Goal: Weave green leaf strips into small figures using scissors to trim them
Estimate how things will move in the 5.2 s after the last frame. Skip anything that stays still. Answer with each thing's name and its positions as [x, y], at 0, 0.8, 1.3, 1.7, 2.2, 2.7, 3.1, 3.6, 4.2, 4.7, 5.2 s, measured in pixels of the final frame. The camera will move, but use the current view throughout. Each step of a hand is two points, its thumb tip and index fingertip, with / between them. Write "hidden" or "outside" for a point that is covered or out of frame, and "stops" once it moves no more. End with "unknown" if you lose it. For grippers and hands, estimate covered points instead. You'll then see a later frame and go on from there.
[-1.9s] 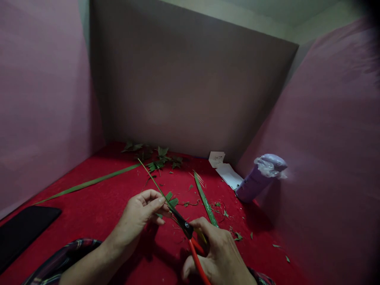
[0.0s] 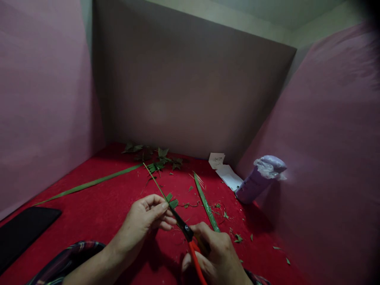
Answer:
thin leaf midrib strip: [164, 198] [165, 199] [166, 200] [167, 201] [168, 202] [170, 203] [165, 197] [164, 202] [165, 202] [167, 208] [167, 209]
left hand: [171, 202]/[168, 209] [172, 206]/[168, 213] [173, 206]/[170, 214] [177, 211]/[172, 218] [176, 212]/[171, 218] [177, 215]/[174, 220] [169, 200]/[167, 204] [168, 200]/[166, 208] [167, 199]/[165, 205] [165, 196]/[163, 200] [166, 200]/[163, 205]
right hand: [184, 253]/[191, 243] [183, 251]/[190, 244] [180, 257]/[187, 241] [178, 258]/[187, 242] [176, 267]/[185, 242] [178, 257]/[186, 241] [182, 257]/[188, 242] [182, 255]/[188, 242] [182, 255]/[188, 241] [182, 257]/[187, 243] [181, 253]/[187, 241]

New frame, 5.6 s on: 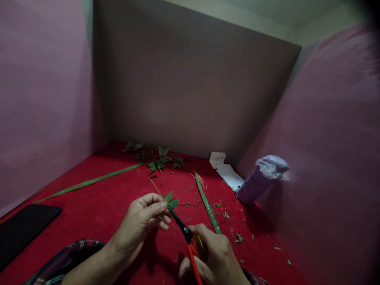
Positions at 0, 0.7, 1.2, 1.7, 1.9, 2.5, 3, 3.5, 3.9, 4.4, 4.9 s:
thin leaf midrib strip: [170, 212] [171, 216] stops
left hand: [168, 203]/[165, 210] [163, 195]/[161, 203] [165, 198]/[163, 206] [168, 203]/[166, 210] [165, 197]/[164, 203] [166, 198]/[163, 207] [168, 203]/[166, 213] [168, 199]/[165, 206] stops

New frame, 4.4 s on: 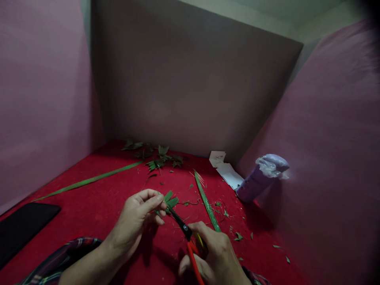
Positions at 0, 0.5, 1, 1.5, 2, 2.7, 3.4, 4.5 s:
scissors with red and yellow handles: [190, 240] [190, 240] [191, 240] [191, 241] [200, 232] [192, 238] [194, 241] [196, 242]
thin leaf midrib strip: [172, 215] [172, 216] [173, 217] [173, 217] [179, 226] [175, 239] [178, 242] [180, 245]
left hand: [165, 196]/[163, 204] [166, 198]/[165, 206] [166, 198]/[164, 206] [166, 198]/[165, 206] [166, 196]/[166, 204] [175, 210]/[171, 216] [180, 216]/[177, 222] [180, 218]/[178, 223]
right hand: [177, 259]/[188, 238] [178, 257]/[187, 240] [181, 253]/[187, 239] [182, 251]/[188, 239] [194, 239]/[195, 228] [182, 267]/[189, 240] [184, 257]/[188, 234] outside/[189, 238]

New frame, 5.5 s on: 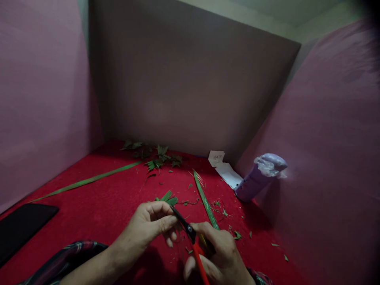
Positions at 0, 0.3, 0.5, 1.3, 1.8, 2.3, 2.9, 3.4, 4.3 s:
scissors with red and yellow handles: [195, 241] [194, 242] [194, 243] [200, 228] [198, 218] [196, 218] [199, 221] stops
thin leaf midrib strip: [180, 242] [181, 242] [181, 242] [179, 248] [154, 205] [183, 239] [180, 255] [163, 282] [223, 228]
short broad green leaf strip: [205, 200] [205, 200] [205, 200] [205, 200] [205, 200] [205, 200] [202, 182] [138, 169] [111, 192]
left hand: [180, 217]/[179, 223] [180, 218]/[177, 226] [181, 218]/[177, 227] [177, 212]/[173, 222] [146, 183]/[147, 183] [162, 193]/[159, 195] [169, 199]/[166, 205] [167, 230]/[165, 235] [184, 193]/[181, 197]
right hand: [187, 258]/[189, 237] [186, 257]/[188, 237] [185, 255]/[187, 238] [191, 237]/[194, 226] [205, 223]/[201, 216] [206, 218]/[206, 220] [215, 202]/[215, 205] [148, 179]/[151, 183] [210, 212]/[210, 225]

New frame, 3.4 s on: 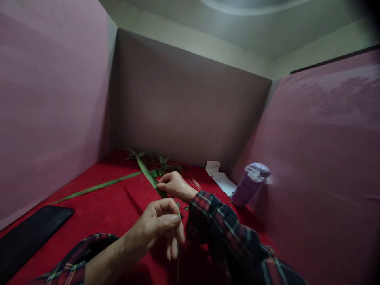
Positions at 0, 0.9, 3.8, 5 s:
thin leaf midrib strip: [179, 249] [214, 216] [226, 225] [226, 225]
short broad green leaf strip: [148, 174] [136, 188] stops
woven leaf dragonfly: [173, 207] [173, 207] [173, 207] [181, 212]
left hand: [179, 215]/[177, 219] [190, 190]/[187, 194] [171, 187]/[166, 188] [179, 210]/[176, 200]
right hand: [157, 183]/[159, 187] [210, 206]/[210, 218] unknown

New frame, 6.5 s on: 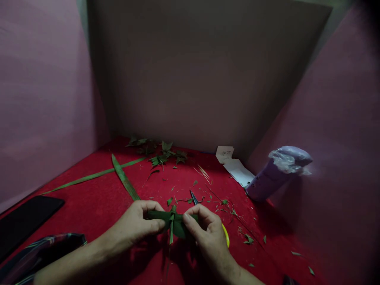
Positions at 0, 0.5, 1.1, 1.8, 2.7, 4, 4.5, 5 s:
woven leaf dragonfly: [172, 219] [173, 213] [168, 241] [171, 240] [173, 230] [169, 232] stops
left hand: [169, 221]/[163, 222] [168, 208]/[167, 207] [173, 227]/[167, 240] [173, 229]/[184, 226] [174, 217]/[180, 214] [174, 221]/[175, 221] [173, 217]/[175, 220] [173, 218]/[176, 220]
right hand: [184, 214]/[187, 219] [181, 216]/[185, 224] [184, 213]/[184, 224] [183, 217]/[186, 224] [187, 215]/[187, 220] [180, 218]/[183, 229] [179, 222]/[184, 232] [180, 224]/[184, 237]

